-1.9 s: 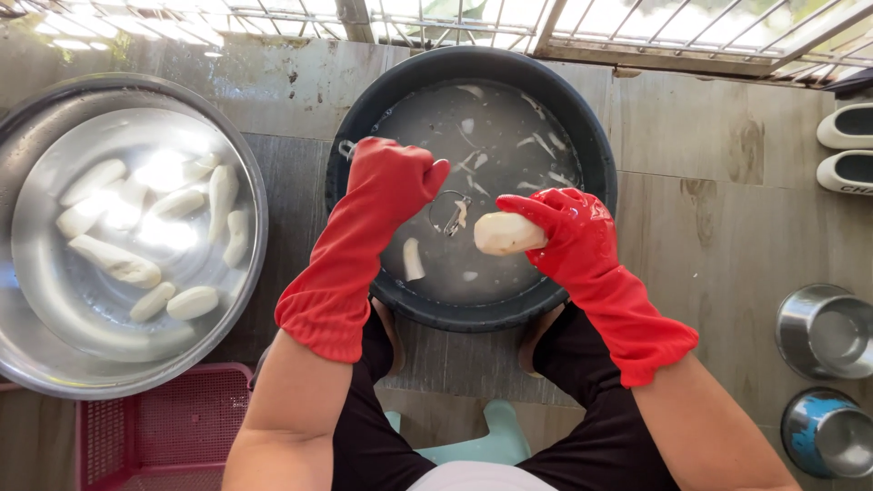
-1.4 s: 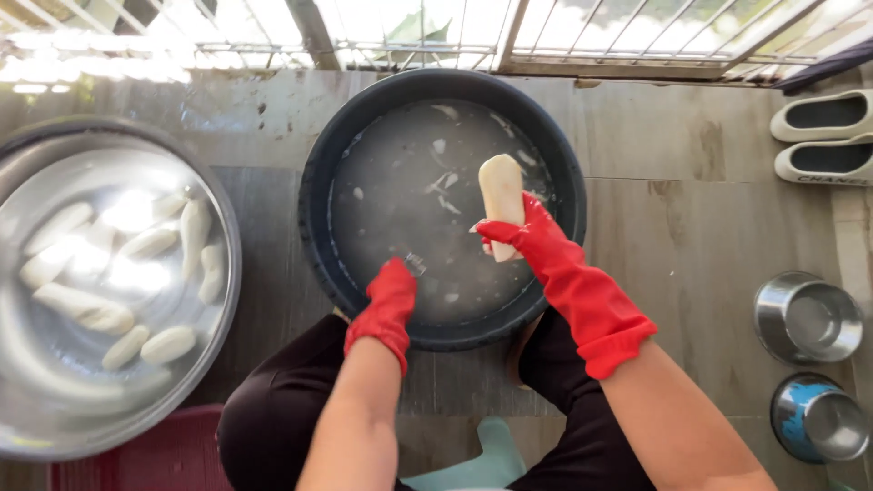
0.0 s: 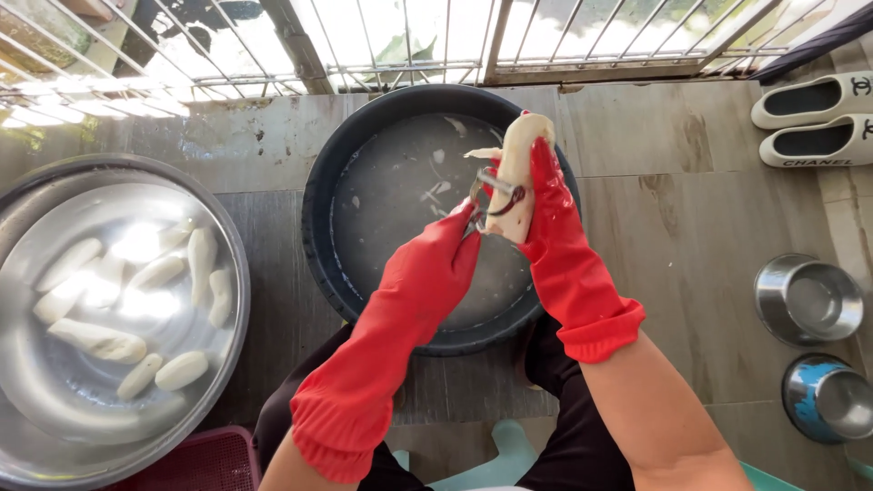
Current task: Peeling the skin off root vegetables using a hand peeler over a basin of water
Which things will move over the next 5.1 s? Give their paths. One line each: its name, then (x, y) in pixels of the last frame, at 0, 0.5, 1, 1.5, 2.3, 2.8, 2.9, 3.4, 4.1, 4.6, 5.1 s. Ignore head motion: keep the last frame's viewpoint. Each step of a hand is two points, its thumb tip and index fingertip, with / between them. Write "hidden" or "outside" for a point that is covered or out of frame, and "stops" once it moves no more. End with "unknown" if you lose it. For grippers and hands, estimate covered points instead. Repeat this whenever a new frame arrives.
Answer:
metal vegetable peeler: (486, 207) (481, 185) (462, 207) (478, 202) (467, 232) (477, 218) (469, 230) (459, 204) (438, 196) (463, 208) (485, 236)
long white root vegetable: (518, 177) (504, 183) (528, 171) (510, 187) (511, 189) (518, 182) (524, 180) (506, 190) (498, 199) (495, 219) (525, 195)
left hand: (471, 236)/(467, 207) (472, 212)/(464, 178) (458, 234)/(455, 202) (471, 230)/(465, 201) (457, 253)/(453, 228) (466, 246)/(464, 212) (459, 255)/(457, 226) (453, 231)/(448, 198) (470, 239)/(437, 193) (485, 241)/(449, 197) (479, 260)/(473, 225)
right hand: (525, 163)/(494, 152) (529, 165)/(497, 150) (557, 139)/(523, 133) (528, 160)/(504, 139) (543, 175)/(526, 149) (550, 170)/(523, 151) (564, 160)/(528, 142) (535, 160)/(503, 139) (538, 184)/(512, 156) (506, 199)/(493, 186) (555, 177)/(527, 157)

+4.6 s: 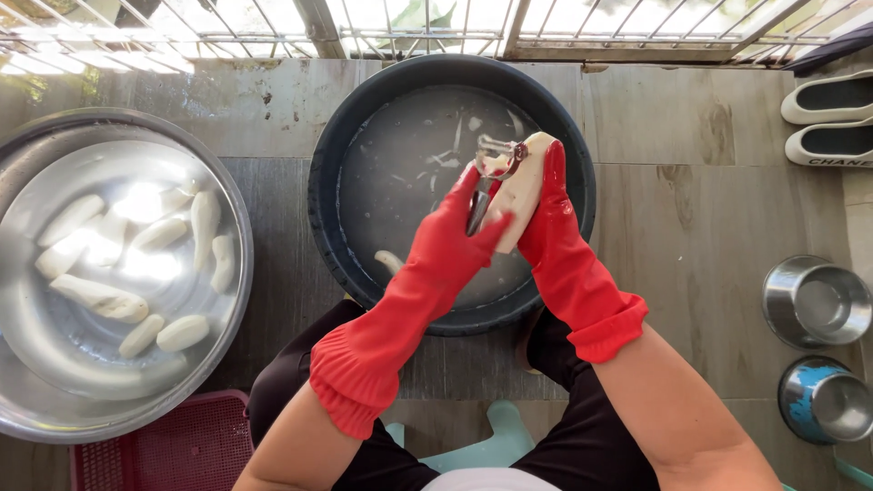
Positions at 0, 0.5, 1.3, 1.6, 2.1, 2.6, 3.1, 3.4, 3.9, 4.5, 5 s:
metal vegetable peeler: (487, 179) (506, 210) (461, 207) (494, 183) (477, 152) (496, 202) (490, 169) (504, 170) (484, 184) (465, 193) (504, 181)
long white root vegetable: (520, 192) (552, 169) (565, 160) (538, 180) (519, 195) (540, 181) (522, 189) (524, 189) (528, 182) (539, 172) (545, 170)
left hand: (509, 214)/(472, 166) (498, 235)/(495, 198) (463, 235)/(456, 206) (529, 223)/(480, 180) (481, 186)/(474, 155) (490, 223)/(487, 201) (491, 196)/(485, 175) (503, 197)/(496, 174) (487, 209)/(478, 181) (475, 224)/(464, 194) (534, 222)/(492, 176)
right hand: (533, 172)/(519, 157) (587, 151)/(558, 129) (615, 133)/(582, 111) (579, 152)/(543, 132) (554, 154)/(516, 155) (550, 161)/(525, 156) (546, 153)/(514, 152) (538, 163)/(516, 143) (551, 153)/(533, 146) (571, 162)/(545, 140) (583, 172)/(561, 147)

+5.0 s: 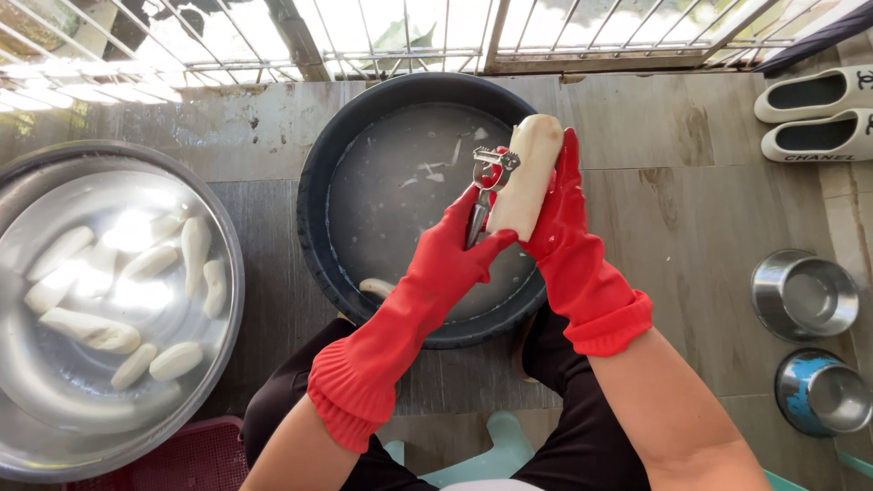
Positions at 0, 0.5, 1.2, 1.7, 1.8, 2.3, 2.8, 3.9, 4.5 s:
metal vegetable peeler: (484, 191) (496, 182) (489, 179) (468, 215) (481, 195) (478, 214) (473, 168) (457, 214) (447, 176)
long white root vegetable: (525, 179) (516, 181) (522, 170) (552, 156) (538, 163) (528, 172) (528, 159) (556, 151) (498, 187)
left hand: (515, 229)/(473, 187) (491, 210)/(482, 167) (486, 208)/(478, 171) (476, 234)/(471, 202) (477, 222)/(471, 187) (473, 238)/(470, 204) (494, 213)/(462, 160) (450, 233)/(453, 203) (430, 204)/(436, 173)
right hand: (563, 179)/(542, 156) (547, 152)/(513, 138) (551, 144)/(520, 128) (598, 147)/(564, 117) (578, 144)/(544, 125) (567, 151)/(531, 140) (598, 154)/(560, 124) (585, 129)/(558, 118) (472, 221)/(486, 161)

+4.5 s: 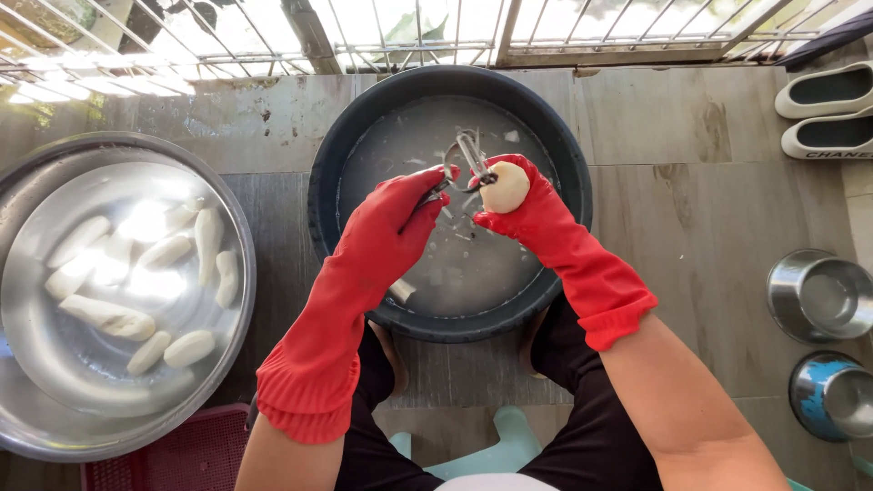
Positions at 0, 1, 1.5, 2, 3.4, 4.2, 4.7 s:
metal vegetable peeler: (452, 177) (430, 195) (439, 242) (448, 247) (419, 207) (426, 219) (400, 210)
long white root vegetable: (505, 187) (481, 227) (472, 241) (470, 253) (472, 226) (475, 226) (475, 220)
left hand: (434, 206)/(441, 174) (424, 208)/(422, 207) (446, 197)/(416, 225) (454, 199)/(427, 223) (407, 179)/(395, 205) (418, 192)/(401, 214) (392, 180)/(375, 206)
right hand: (477, 222)/(493, 160) (462, 256)/(462, 214) (456, 266)/(456, 214) (458, 284)/(452, 229) (472, 255)/(476, 195) (479, 255)/(485, 196) (480, 250)/(486, 190)

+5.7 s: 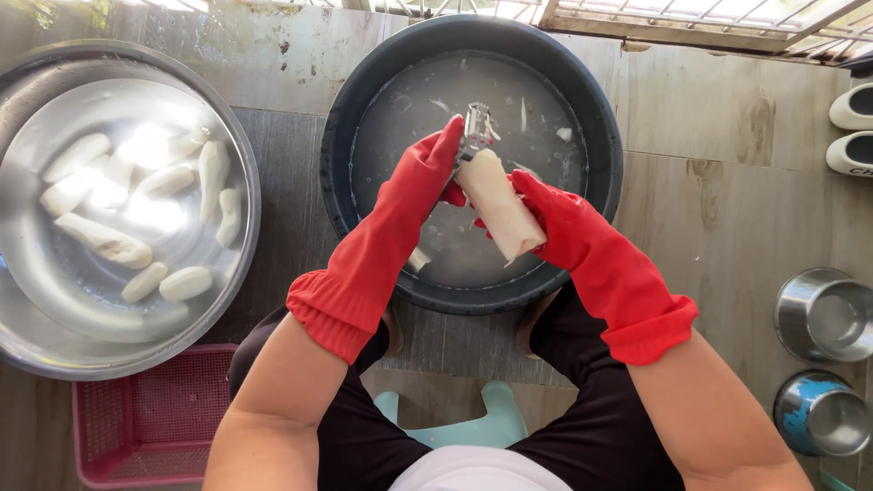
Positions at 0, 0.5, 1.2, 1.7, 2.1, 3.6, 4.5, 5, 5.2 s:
metal vegetable peeler: (468, 145) (469, 138) (461, 194) (447, 166) (424, 141) (450, 193) (424, 164) (420, 229) (425, 217)
long white root vegetable: (499, 205) (505, 206) (488, 209) (498, 198) (491, 197) (509, 198) (523, 178) (496, 222) (490, 224)
left hand: (460, 120)/(472, 146) (451, 109)/(469, 144) (450, 160)/(439, 174) (428, 144)/(418, 162) (410, 115)/(398, 138) (448, 143)/(424, 170) (425, 133)/(409, 158) (428, 234)/(415, 233) (438, 245)/(426, 245)
right hand: (509, 200)/(490, 198) (517, 205)/(480, 203) (494, 247)/(486, 215) (498, 239)/(495, 199) (490, 236)/(492, 190) (484, 220)/(509, 162) (498, 214)/(521, 159) (484, 217)/(509, 194) (477, 242)/(503, 215)

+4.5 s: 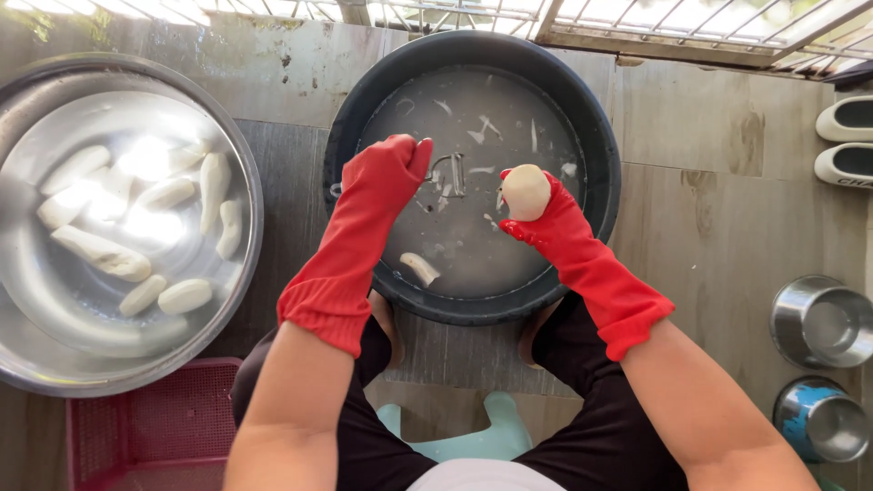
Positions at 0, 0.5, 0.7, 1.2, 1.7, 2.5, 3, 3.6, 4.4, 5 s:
metal vegetable peeler: (428, 179) (420, 241) (426, 229) (441, 197) (444, 188) (426, 223) (441, 192) (428, 233) (486, 105) (530, 161)
long white root vegetable: (525, 192) (496, 234) (489, 236) (470, 215) (463, 200) (467, 239) (464, 220) (477, 248) (543, 142) (605, 100)
left hand: (430, 148)/(413, 173) (429, 247)/(415, 245) (438, 257)/(426, 257) (456, 196)/(457, 197) (464, 182)/(470, 192) (445, 224)/(440, 231) (464, 193)/(439, 194) (432, 241)/(429, 243) (488, 128)/(489, 129) (525, 181)/(514, 194)
right hand: (501, 228)/(523, 174) (483, 229)/(508, 207) (476, 254)/(502, 227) (481, 229)/(482, 223) (480, 178)/(485, 163) (452, 246)/(461, 245) (446, 247)/(450, 231) (467, 245)/(475, 252) (555, 138)/(517, 137) (609, 115)/(585, 74)

